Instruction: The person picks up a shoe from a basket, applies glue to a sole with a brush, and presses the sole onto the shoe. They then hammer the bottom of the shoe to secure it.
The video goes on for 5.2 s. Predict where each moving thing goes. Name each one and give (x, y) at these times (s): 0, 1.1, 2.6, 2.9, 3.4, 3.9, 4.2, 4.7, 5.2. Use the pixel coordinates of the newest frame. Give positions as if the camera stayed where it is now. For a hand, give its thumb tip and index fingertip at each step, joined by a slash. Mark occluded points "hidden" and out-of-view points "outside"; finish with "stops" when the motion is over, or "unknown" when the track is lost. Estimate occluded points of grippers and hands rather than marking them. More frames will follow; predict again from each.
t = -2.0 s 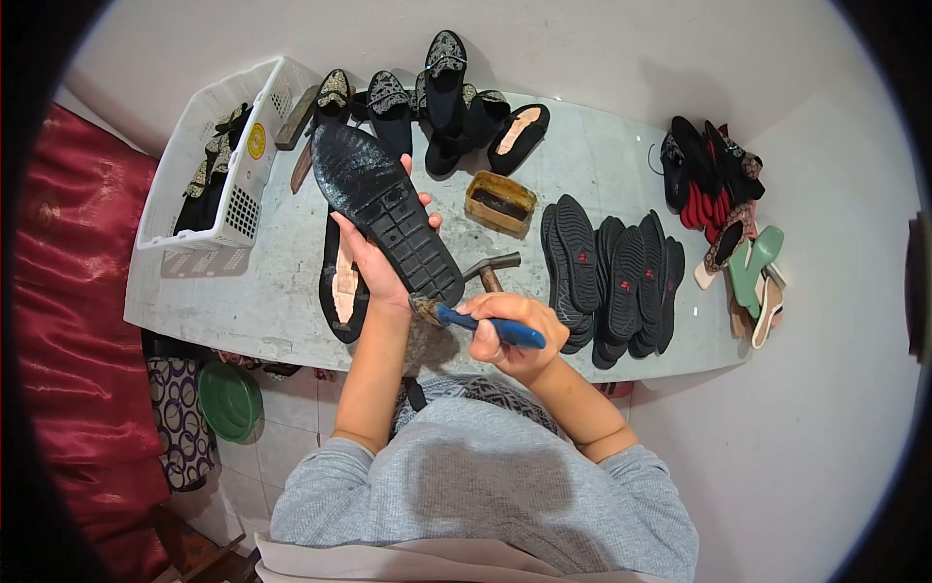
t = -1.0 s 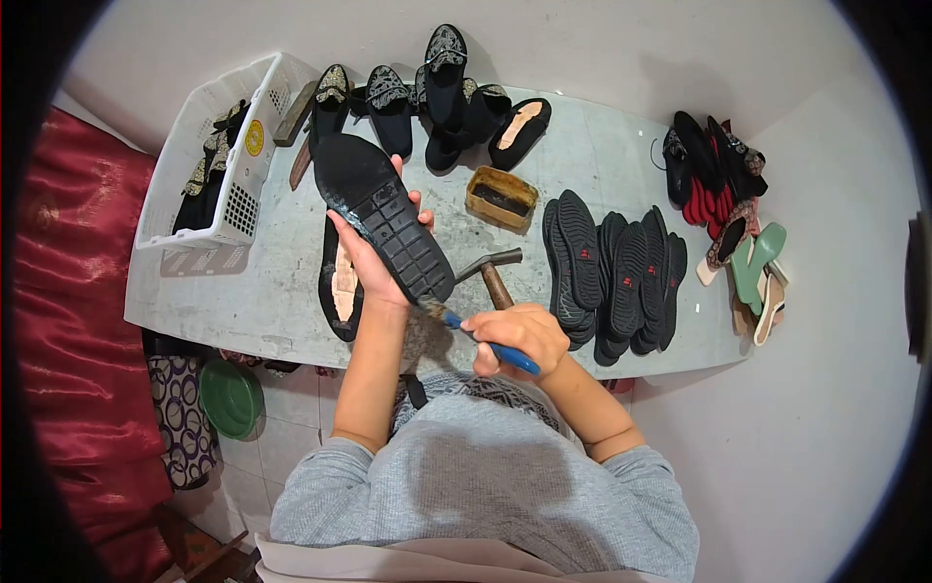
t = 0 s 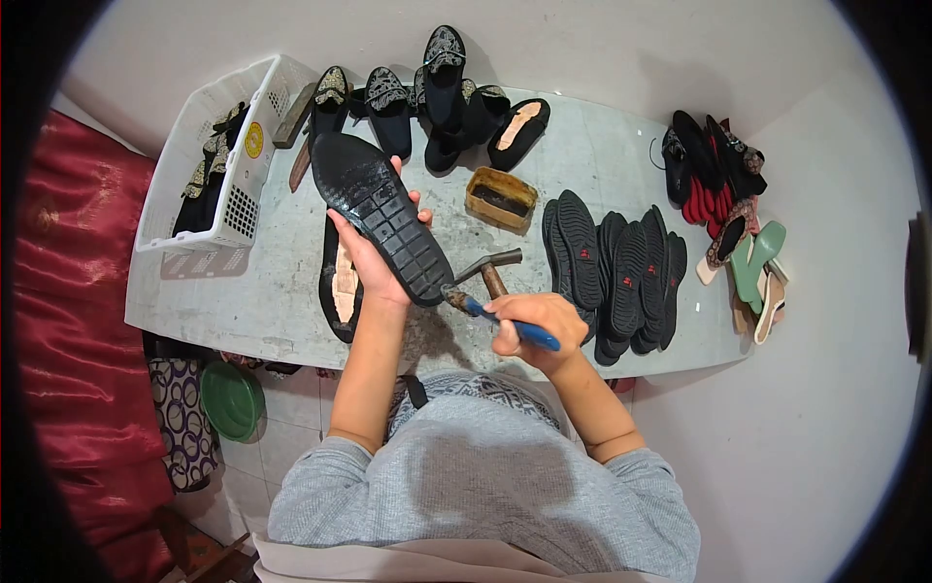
black rubber sole: (380, 217) (387, 223) (406, 233) (416, 235) (404, 233) (427, 233) (421, 239) (416, 233) (403, 227)
blue-handled glue brush: (501, 319) (518, 327) (496, 280) (510, 268) (500, 306) (561, 288) (525, 283) (524, 316) (519, 319)
left hand: (327, 208)/(374, 161) (338, 210)/(390, 167) (355, 227)/(417, 184) (365, 227)/(428, 185) (351, 223)/(412, 183) (383, 220)/(429, 190) (378, 223)/(436, 188) (369, 223)/(436, 190) (357, 217)/(415, 180)
right hand: (493, 317)/(498, 314) (510, 326)/(522, 315) (490, 275)/(502, 265) (501, 271)/(513, 260) (505, 303)/(507, 294) (585, 285)/(585, 273) (525, 284)/(534, 273) (516, 313)/(529, 302) (519, 315)/(524, 303)

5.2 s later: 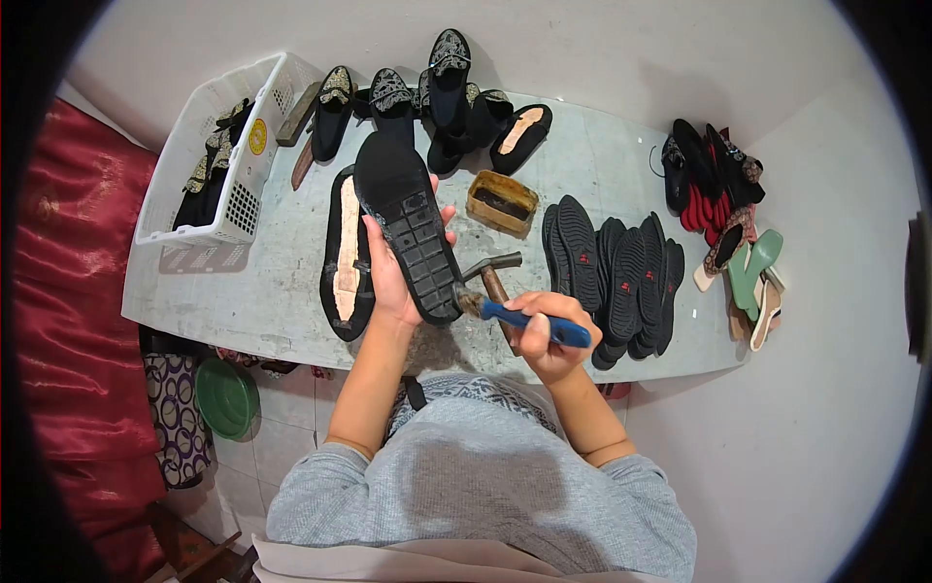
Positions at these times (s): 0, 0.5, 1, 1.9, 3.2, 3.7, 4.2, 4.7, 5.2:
black rubber sole: (408, 226) (408, 227) (399, 213) (399, 221) (395, 222) (395, 223) (387, 222) (396, 223) (423, 223)
blue-handled glue brush: (521, 318) (520, 317) (506, 328) (518, 313) (553, 295) (521, 312) (540, 305) (554, 286) (489, 305)
left hand: (362, 215)/(420, 180) (367, 214)/(415, 182) (359, 202)/(411, 162) (350, 211)/(398, 169) (346, 210)/(391, 168) (350, 215)/(399, 173) (343, 217)/(385, 174) (349, 218)/(397, 175) (377, 218)/(443, 187)
right hand: (521, 314)/(526, 302) (520, 313)/(527, 305) (503, 327)/(513, 322) (526, 317)/(530, 310) (571, 297)/(573, 284) (518, 307)/(521, 302) (563, 302)/(561, 289) (586, 291)/(578, 271) (475, 313)/(487, 294)

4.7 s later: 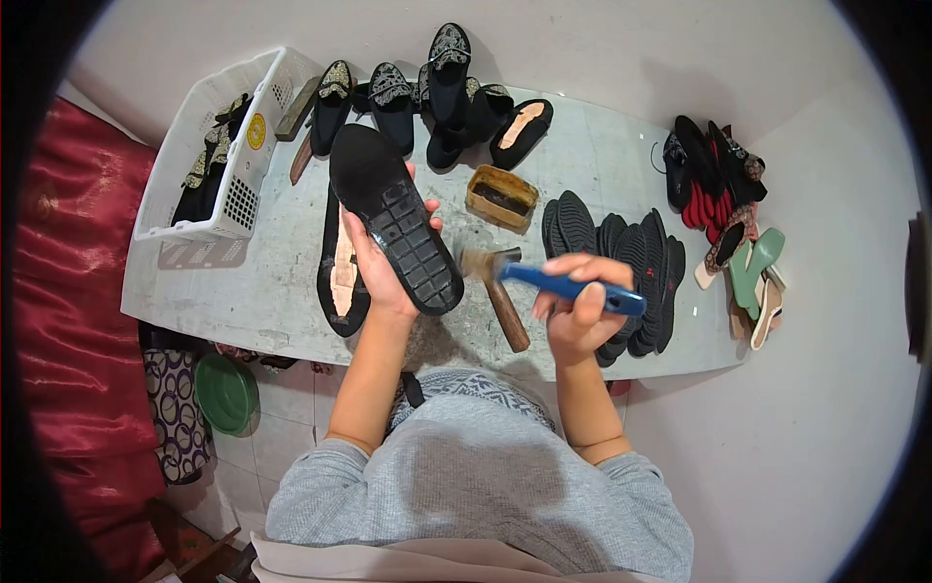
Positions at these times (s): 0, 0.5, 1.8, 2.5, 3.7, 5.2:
black rubber sole: (393, 217) (420, 218) (403, 222) (422, 215) (397, 217) (410, 222)
blue-handled glue brush: (552, 283) (486, 301) (484, 307) (462, 275) (491, 284) (506, 263)
left hand: (345, 213)/(395, 169) (373, 213)/(440, 181) (359, 214)/(417, 180) (376, 216)/(454, 192) (353, 212)/(407, 172) (356, 230)/(422, 195)
right hand: (585, 288)/(577, 267) (471, 309)/(484, 291) (481, 351)/(481, 319) (463, 332)/(461, 306) (496, 338)/(489, 306) (510, 316)/(509, 287)

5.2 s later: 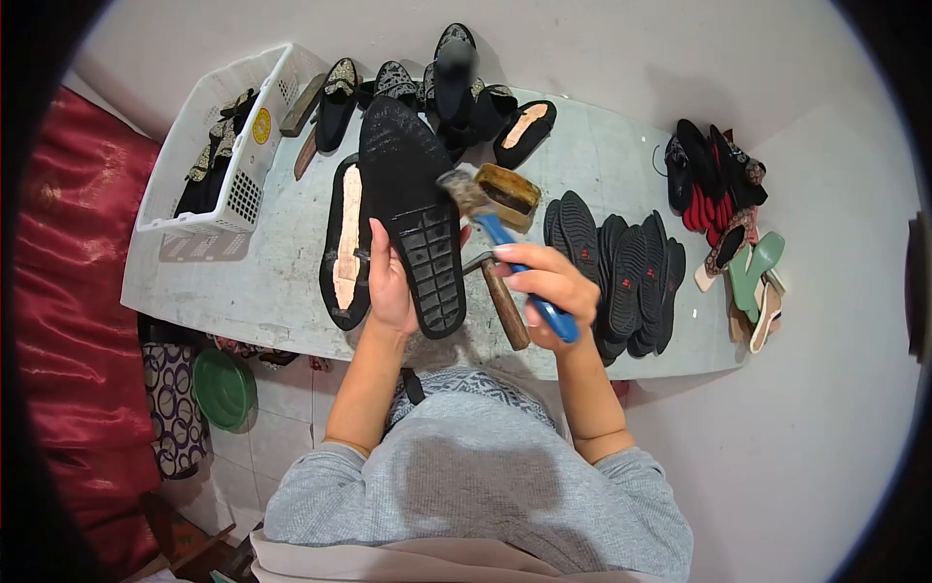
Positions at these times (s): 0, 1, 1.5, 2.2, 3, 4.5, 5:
black rubber sole: (415, 214) (391, 209) (369, 203) (381, 214) (428, 231) (337, 244) (339, 240)
blue-handled glue brush: (510, 254) (445, 309) (484, 311) (529, 205) hidden (502, 204) (502, 204)
black shoe with tan underside strip: (347, 243) (347, 243) (347, 243) (347, 243) (347, 243) (347, 243) (261, 221)
left hand: (361, 221)/(427, 188) (346, 207)/(402, 172) (329, 205)/(376, 163) (341, 212)/(381, 175) (401, 222)/(422, 202) (305, 273)/(318, 253) (333, 204)/(330, 174)
right hand: (513, 305)/(512, 277) (458, 354)/(448, 335) (487, 356)/(483, 335) (536, 222)/(536, 211) (477, 272)/(485, 243) (353, 222)/(371, 186) (359, 196)/(370, 172)

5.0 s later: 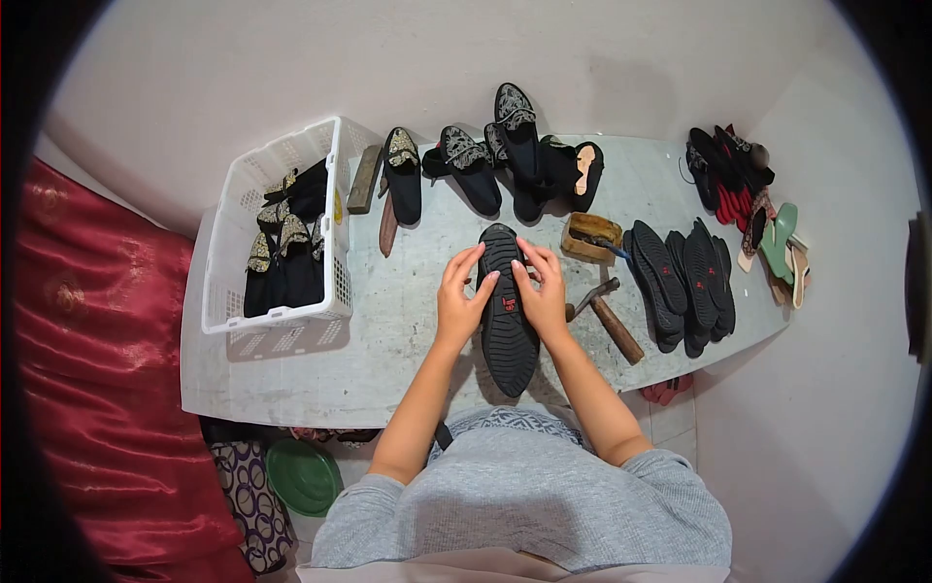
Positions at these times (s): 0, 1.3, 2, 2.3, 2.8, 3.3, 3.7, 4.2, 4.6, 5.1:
left hand: (495, 276)/(481, 247) (491, 252)/(498, 249) (497, 280)/(491, 264) (497, 279)/(493, 266) (497, 300)/(473, 288) (503, 341)/(505, 365) (502, 339)/(508, 366) (502, 339)/(502, 370) (497, 335)/(472, 325) (536, 323)/(501, 273)
right hand: (516, 264)/(519, 241) (503, 242)/(495, 248) (505, 260)/(498, 269) (509, 285)/(502, 287) (511, 287)/(505, 289) (510, 301)/(507, 295) (512, 347)/(517, 325) (509, 350)/(508, 354) (552, 342)/(548, 337) (603, 329)/(619, 314)

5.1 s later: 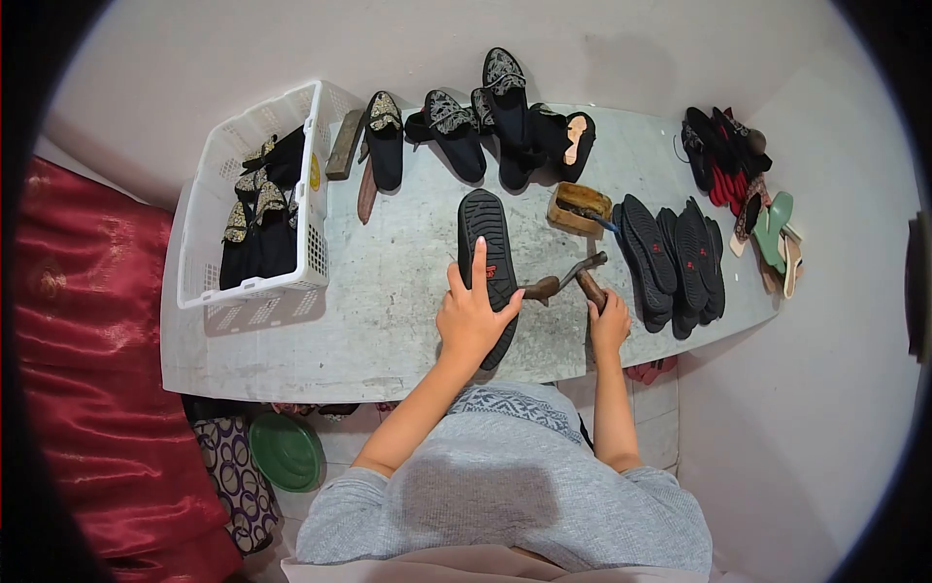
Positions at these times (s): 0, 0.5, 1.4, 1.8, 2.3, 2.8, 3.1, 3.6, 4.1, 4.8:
wooden-handled hammer: (590, 287) (609, 271) (547, 223) (532, 231) (539, 211) (543, 247) (560, 259) (582, 269) (554, 282) (531, 243)
right hand: (589, 304)/(606, 290) (604, 288)/(609, 286) (513, 232)/(530, 212) (516, 243)/(525, 220) (519, 237)/(532, 219) (524, 261)/(535, 235) (542, 273)/(549, 247) (559, 294)/(558, 287) (543, 297)/(551, 295) (524, 261)/(530, 247)

